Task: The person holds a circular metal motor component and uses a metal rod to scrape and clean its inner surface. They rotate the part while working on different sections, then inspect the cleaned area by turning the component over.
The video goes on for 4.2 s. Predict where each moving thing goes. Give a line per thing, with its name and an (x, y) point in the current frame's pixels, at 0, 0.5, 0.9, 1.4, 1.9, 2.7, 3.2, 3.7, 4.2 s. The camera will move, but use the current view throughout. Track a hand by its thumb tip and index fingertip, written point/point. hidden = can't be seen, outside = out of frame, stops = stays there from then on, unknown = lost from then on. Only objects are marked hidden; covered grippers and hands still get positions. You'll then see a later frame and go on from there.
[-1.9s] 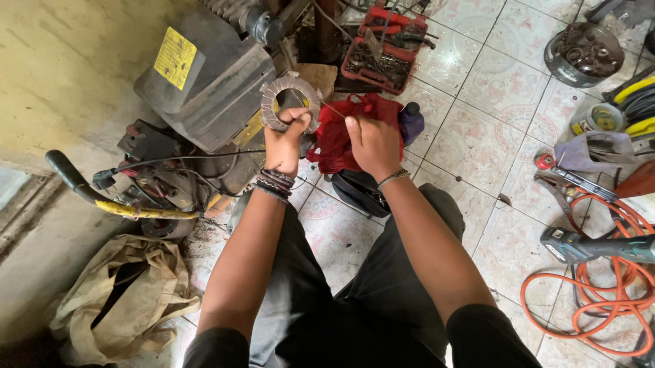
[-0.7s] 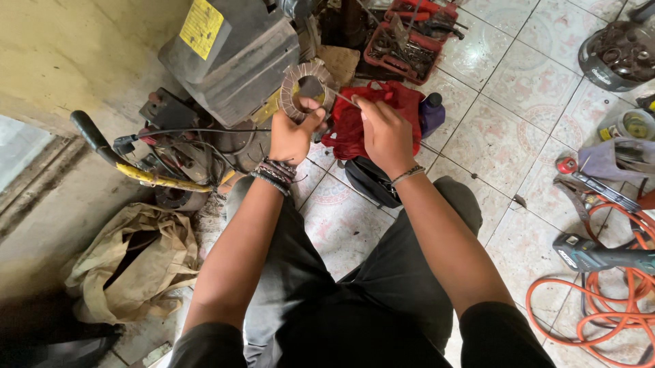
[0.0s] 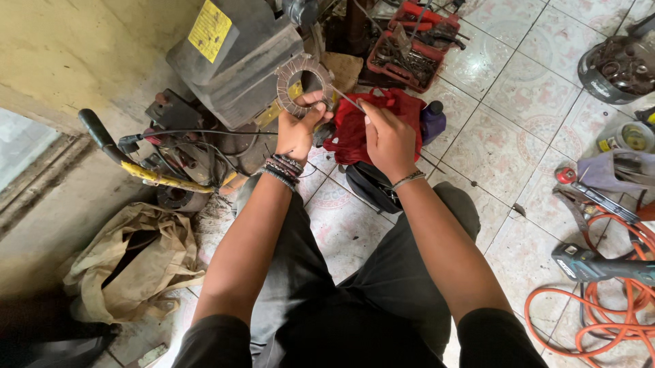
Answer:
ring-shaped metal clutch plate: (304, 87) (307, 90) (307, 90) (317, 91) (320, 92) (328, 98) (321, 94) (316, 90) (325, 94)
left hand: (322, 105)/(322, 93) (326, 103)/(326, 97) (325, 104)/(325, 99) (335, 107)/(336, 101) (338, 107)/(337, 101) (345, 113)/(346, 106) (336, 108)/(338, 101) (332, 105)/(334, 98) (340, 107)/(341, 100)
right hand: (370, 118)/(359, 102) (371, 119)/(358, 102) (368, 120)/(356, 102) (365, 120)/(355, 98) (372, 119)/(363, 98) (367, 123)/(361, 105) (368, 126)/(362, 119) stops

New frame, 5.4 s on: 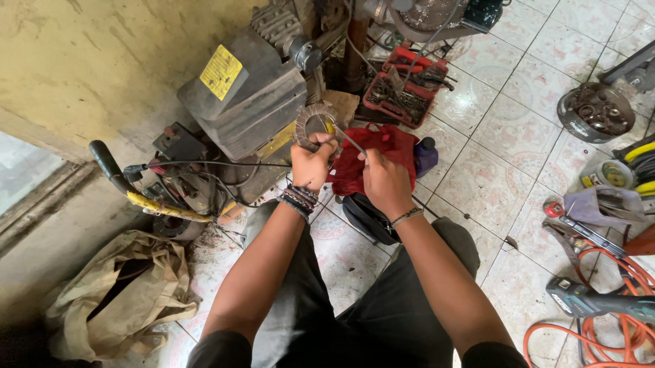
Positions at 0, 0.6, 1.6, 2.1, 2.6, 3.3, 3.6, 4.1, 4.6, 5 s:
thin flat metal scraper blade: (353, 143) (353, 142) (353, 142) (351, 141) (372, 132) (371, 136) (365, 140) (358, 145) stops
right hand: (370, 165)/(362, 157) (370, 165)/(363, 157) (368, 163)/(360, 156) (367, 162)/(359, 156) (384, 154)/(371, 148) (381, 150)/(371, 134) (380, 155)/(371, 140) (375, 161)/(366, 143) (375, 162)/(365, 142) (368, 159)/(360, 141)

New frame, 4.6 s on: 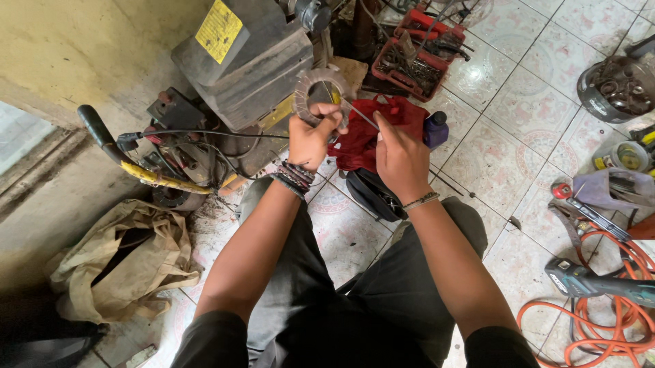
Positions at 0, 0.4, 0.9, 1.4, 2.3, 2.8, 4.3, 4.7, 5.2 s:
ring-shaped metal clutch plate: (323, 97) (325, 98) (303, 90) (312, 92) (319, 94) (329, 99) stops
thin flat metal scraper blade: (365, 119) (363, 116) (378, 113) (369, 115) (363, 116) (363, 115) (391, 104) (375, 114) (367, 112)
left hand: (339, 113)/(340, 107) (341, 114)/(344, 108) (319, 107)/(320, 99) (329, 110)/(331, 102) (336, 110)/(336, 103) (342, 117)/(344, 109) (337, 122)/(339, 113) stops

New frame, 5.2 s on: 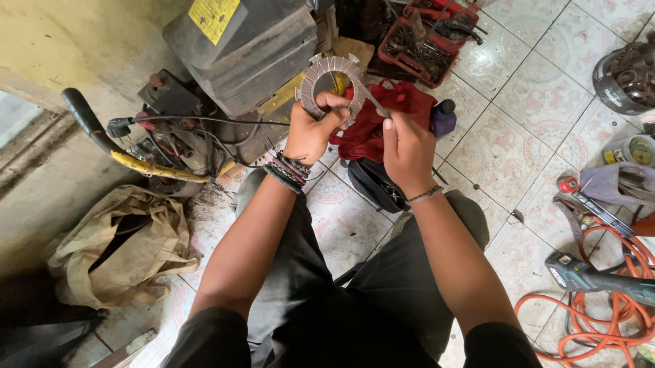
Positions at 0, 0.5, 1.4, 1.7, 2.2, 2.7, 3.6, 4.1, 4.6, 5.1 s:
right hand: (390, 119)/(377, 113) (381, 123)/(372, 118) (377, 123)/(379, 133) stops

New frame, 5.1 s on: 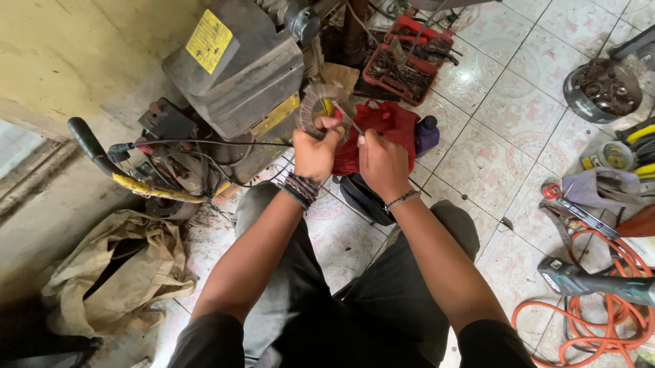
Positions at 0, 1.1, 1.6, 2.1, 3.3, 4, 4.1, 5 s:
ring-shaped metal clutch plate: (327, 111) (329, 111) (326, 114) (290, 96) (315, 107) (307, 102) stops
left hand: (340, 125)/(342, 117) (340, 125)/(342, 118) (339, 129)/(340, 121) (306, 113)/(307, 104) (328, 125)/(331, 118) (322, 123)/(324, 115) stops
right hand: (361, 139)/(366, 148) (361, 139)/(366, 147) (361, 141)/(366, 150) (369, 146)/(376, 155) (365, 138)/(361, 136) (361, 145)/(357, 142) (363, 142)/(358, 142) (366, 142)/(364, 144)

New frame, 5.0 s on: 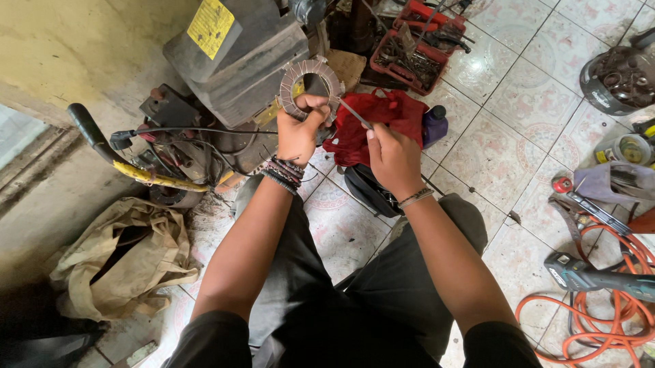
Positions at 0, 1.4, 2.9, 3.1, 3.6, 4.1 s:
ring-shaped metal clutch plate: (310, 90) (298, 84) (329, 98) (300, 85) (339, 95) (342, 94)
thin flat metal scraper blade: (358, 117) (357, 119) (356, 108) (357, 117) (374, 104) (371, 104)
left hand: (326, 109)/(327, 102) (314, 102)/(315, 94) (343, 117)/(345, 109) (320, 101)/(322, 94) (342, 103)/(356, 102) (353, 111)/(359, 110)
right hand: (372, 132)/(369, 135) (373, 134)/(377, 144) (367, 125)/(367, 132) (372, 132)/(377, 145) (371, 124)/(365, 117) (384, 119)/(366, 122)

